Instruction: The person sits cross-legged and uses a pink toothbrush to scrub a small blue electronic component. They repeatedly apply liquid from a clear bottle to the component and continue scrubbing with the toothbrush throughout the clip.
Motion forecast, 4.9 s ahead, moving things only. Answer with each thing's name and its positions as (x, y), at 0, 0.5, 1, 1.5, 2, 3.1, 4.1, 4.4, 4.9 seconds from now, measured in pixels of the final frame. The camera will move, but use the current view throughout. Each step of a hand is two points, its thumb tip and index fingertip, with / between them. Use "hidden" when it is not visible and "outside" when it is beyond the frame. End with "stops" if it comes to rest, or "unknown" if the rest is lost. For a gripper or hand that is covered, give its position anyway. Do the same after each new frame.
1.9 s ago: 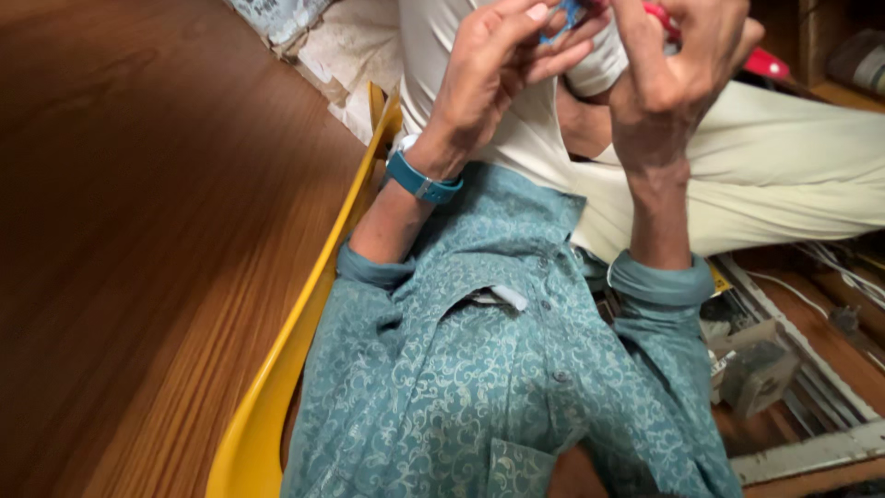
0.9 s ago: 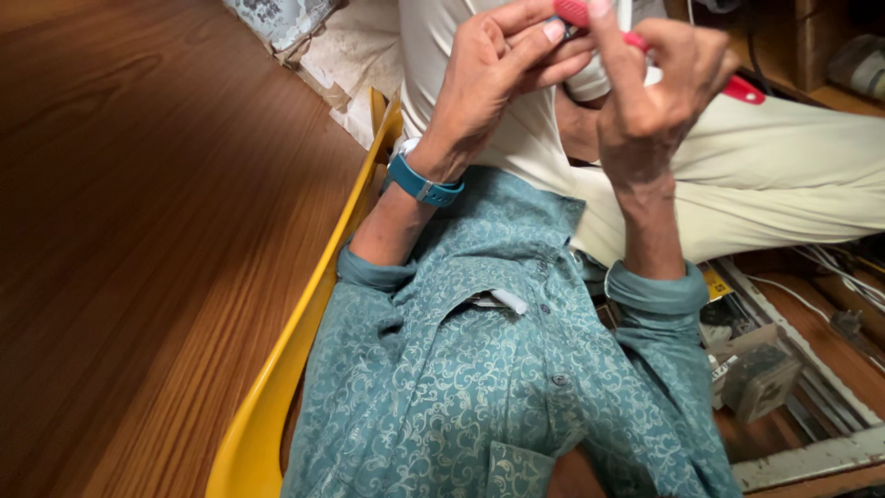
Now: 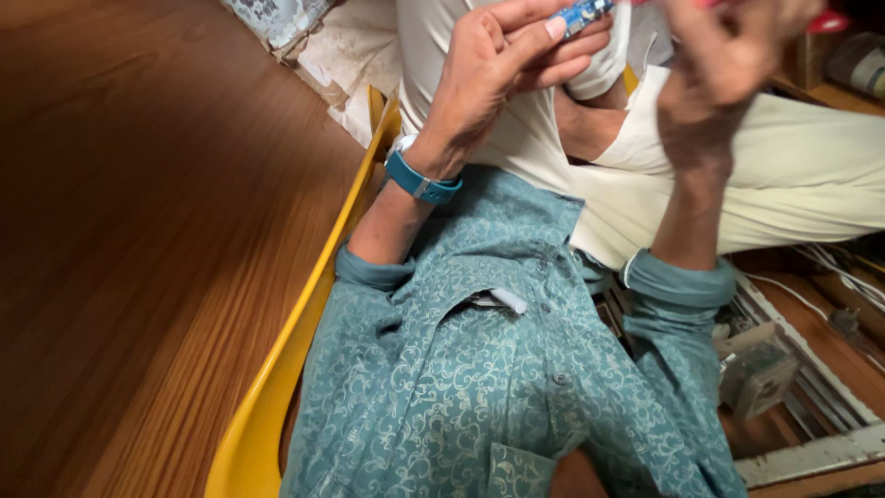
pink toothbrush: (705, 3) (707, 4) (696, 7) (684, 9) (692, 57) (663, 16) (638, 47) (630, 47) (657, 0)
small blue circuit board: (584, 14) (580, 9) (582, 25) (569, 17) (572, 43) (559, 22) stops
left hand: (554, 17)/(584, 1) (552, 18)/outside (565, 29)/(592, 3) (553, 18)/outside (563, 45)/(577, 12) (543, 9)/(581, 1) (541, 12)/outside stops
right hand: (699, 19)/outside (693, 28)/outside (657, 11)/outside (670, 39)/outside (619, 33)/(630, 12) (641, 44)/(595, 20) (624, 58)/(613, 4) (596, 68)/(605, 5) (674, 68)/outside

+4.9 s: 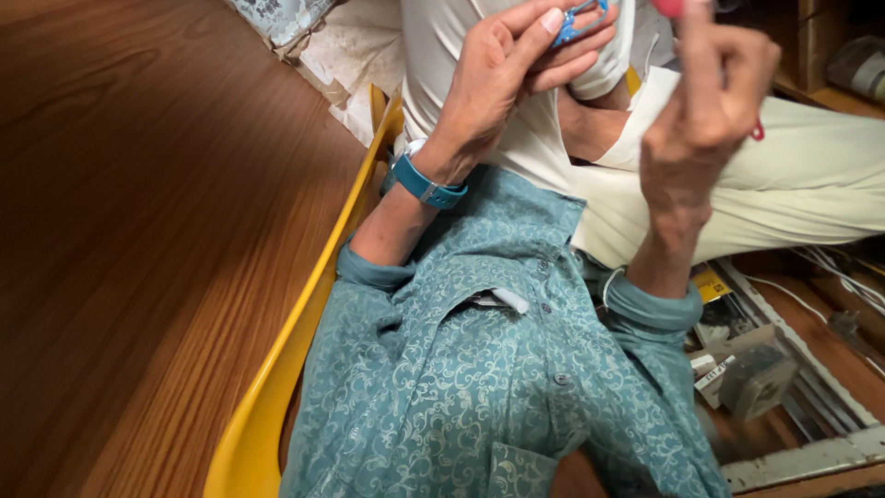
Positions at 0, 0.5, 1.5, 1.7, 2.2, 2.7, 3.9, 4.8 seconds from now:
pink toothbrush: (669, 7) (646, 50) (677, 39) (639, 7) (619, 66) (733, 9) (648, 44) (620, 51)
small blue circuit board: (571, 26) (558, 24) (588, 25) (583, 16) (590, 5) (576, 25) (600, 35) (605, 35)
left hand: (552, 16)/outside (565, 38)/(589, 7) (566, 37)/(597, 6) (559, 19)/(597, 5) (552, 22)/(588, 12) (561, 46)/(580, 8) (564, 62)/(586, 26) (557, 64)/(587, 27)
right hand: (684, 75)/(691, 4) (604, 76)/(613, 12) (644, 9)/(650, 11) (650, 54)/(642, 14) (564, 63)/(607, 0) (710, 55)/outside (673, 55)/(676, 37) (646, 51)/(635, 33)

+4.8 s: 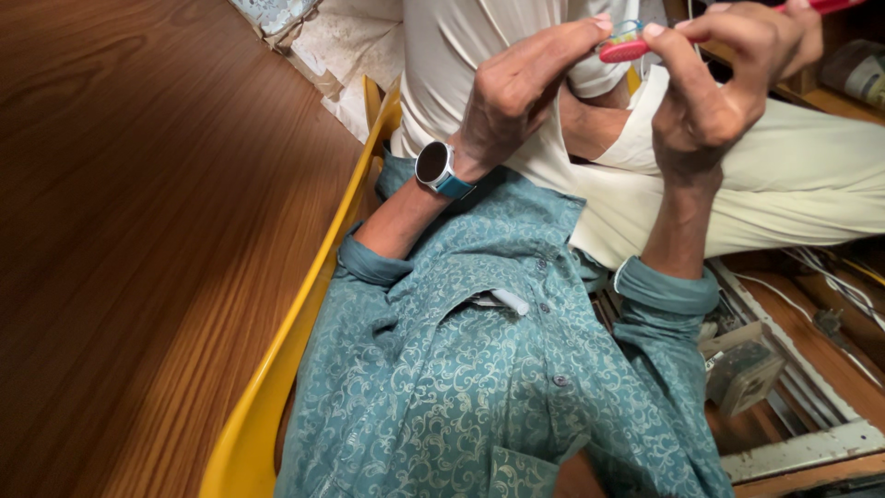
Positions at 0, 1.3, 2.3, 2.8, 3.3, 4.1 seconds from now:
pink toothbrush: (629, 50) (605, 25) (610, 38) (605, 34) (609, 22) (621, 53)
small blue circuit board: (615, 33) hidden (607, 13) (604, 12) (606, 19) (609, 30)
left hand: (565, 62)/(598, 24) (572, 55)/(581, 22) (578, 54)/(584, 20) (577, 56)/(582, 19) (574, 56)/(580, 22) (571, 62)/(590, 29)
right hand: (656, 50)/(646, 32) (599, 66)/(626, 24) (615, 77)/(626, 34) (584, 70)/(626, 27) (563, 65)/(622, 27) (641, 52)/(630, 35)

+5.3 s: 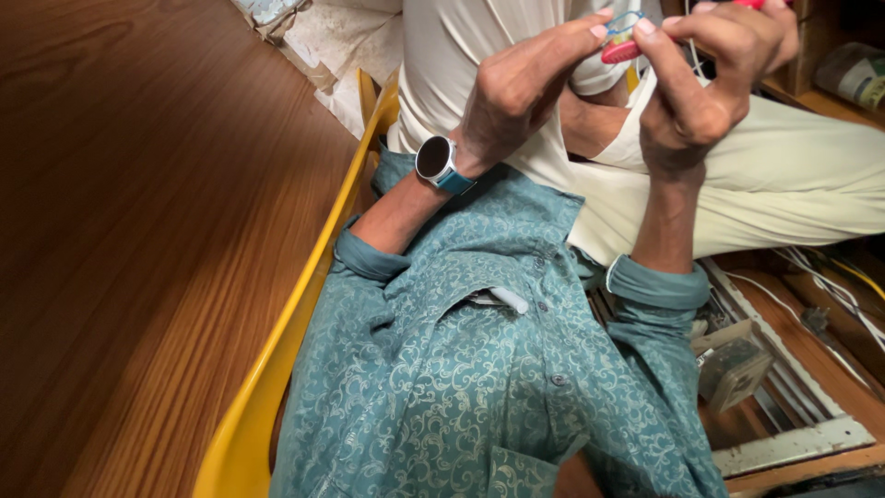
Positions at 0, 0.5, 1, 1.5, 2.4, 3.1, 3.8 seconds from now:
pink toothbrush: (625, 51) (645, 28) (609, 24) (614, 28) (622, 30) (615, 25) (619, 33)
small blue circuit board: (615, 26) (613, 28) hidden hidden (616, 9) stops
right hand: (639, 50)/(636, 29) (665, 42)/(667, 17) (620, 65)/(626, 26) (619, 68)/(630, 34) (628, 70)/(636, 32) (622, 62)/(622, 29) (626, 75)/(632, 36)

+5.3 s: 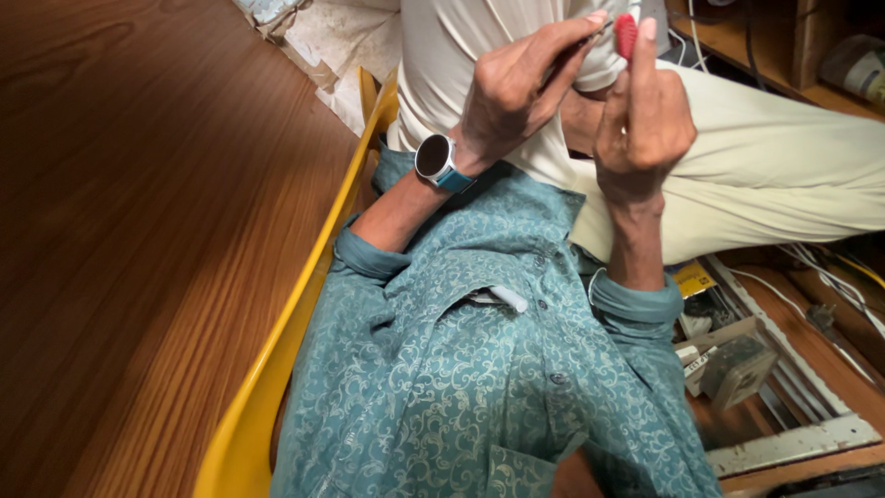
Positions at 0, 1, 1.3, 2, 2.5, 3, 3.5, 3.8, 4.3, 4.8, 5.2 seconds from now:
pink toothbrush: (625, 35) (634, 29) (619, 32) (604, 39) (630, 59) (624, 56) (627, 55) (624, 57) (623, 51) (671, 23) (616, 27)
left hand: (586, 52)/(591, 17) (582, 59)/(591, 23) (581, 57)/(589, 25) (582, 55)/(591, 19) (572, 60)/(597, 27) (576, 62)/(598, 30) (578, 65)/(597, 33) (581, 65)/(599, 32) (578, 67)/(601, 31) (586, 63)/(601, 32) (589, 60)/(594, 27)
right hand: (630, 69)/(650, 27) (640, 75)/(654, 26) (625, 67)/(643, 26) (615, 66)/(640, 28) (653, 59)/(646, 41) (646, 53)/(636, 35) (644, 54)/(642, 32) (642, 59)/(639, 36) (646, 49)/(642, 25) (692, 41)/(698, 5) (633, 71)/(634, 25)

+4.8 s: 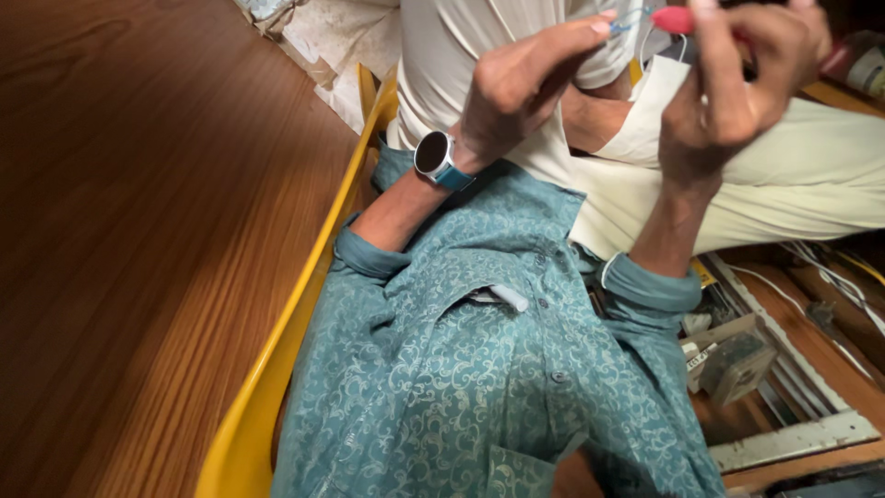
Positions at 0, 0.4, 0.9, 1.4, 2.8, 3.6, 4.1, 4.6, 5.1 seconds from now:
pink toothbrush: (673, 21) (618, 24) (611, 22) (639, 31) (629, 41) (616, 36) (656, 15) (641, 51) (633, 56)
right hand: (695, 38)/(701, 2) (635, 69)/(637, 23) (632, 57)/(634, 14) (649, 72)/(655, 32) (633, 86)/(641, 40) (614, 74)/(629, 39) (651, 67)/(669, 24) (665, 48)/(655, 29) (655, 52)/(645, 32)

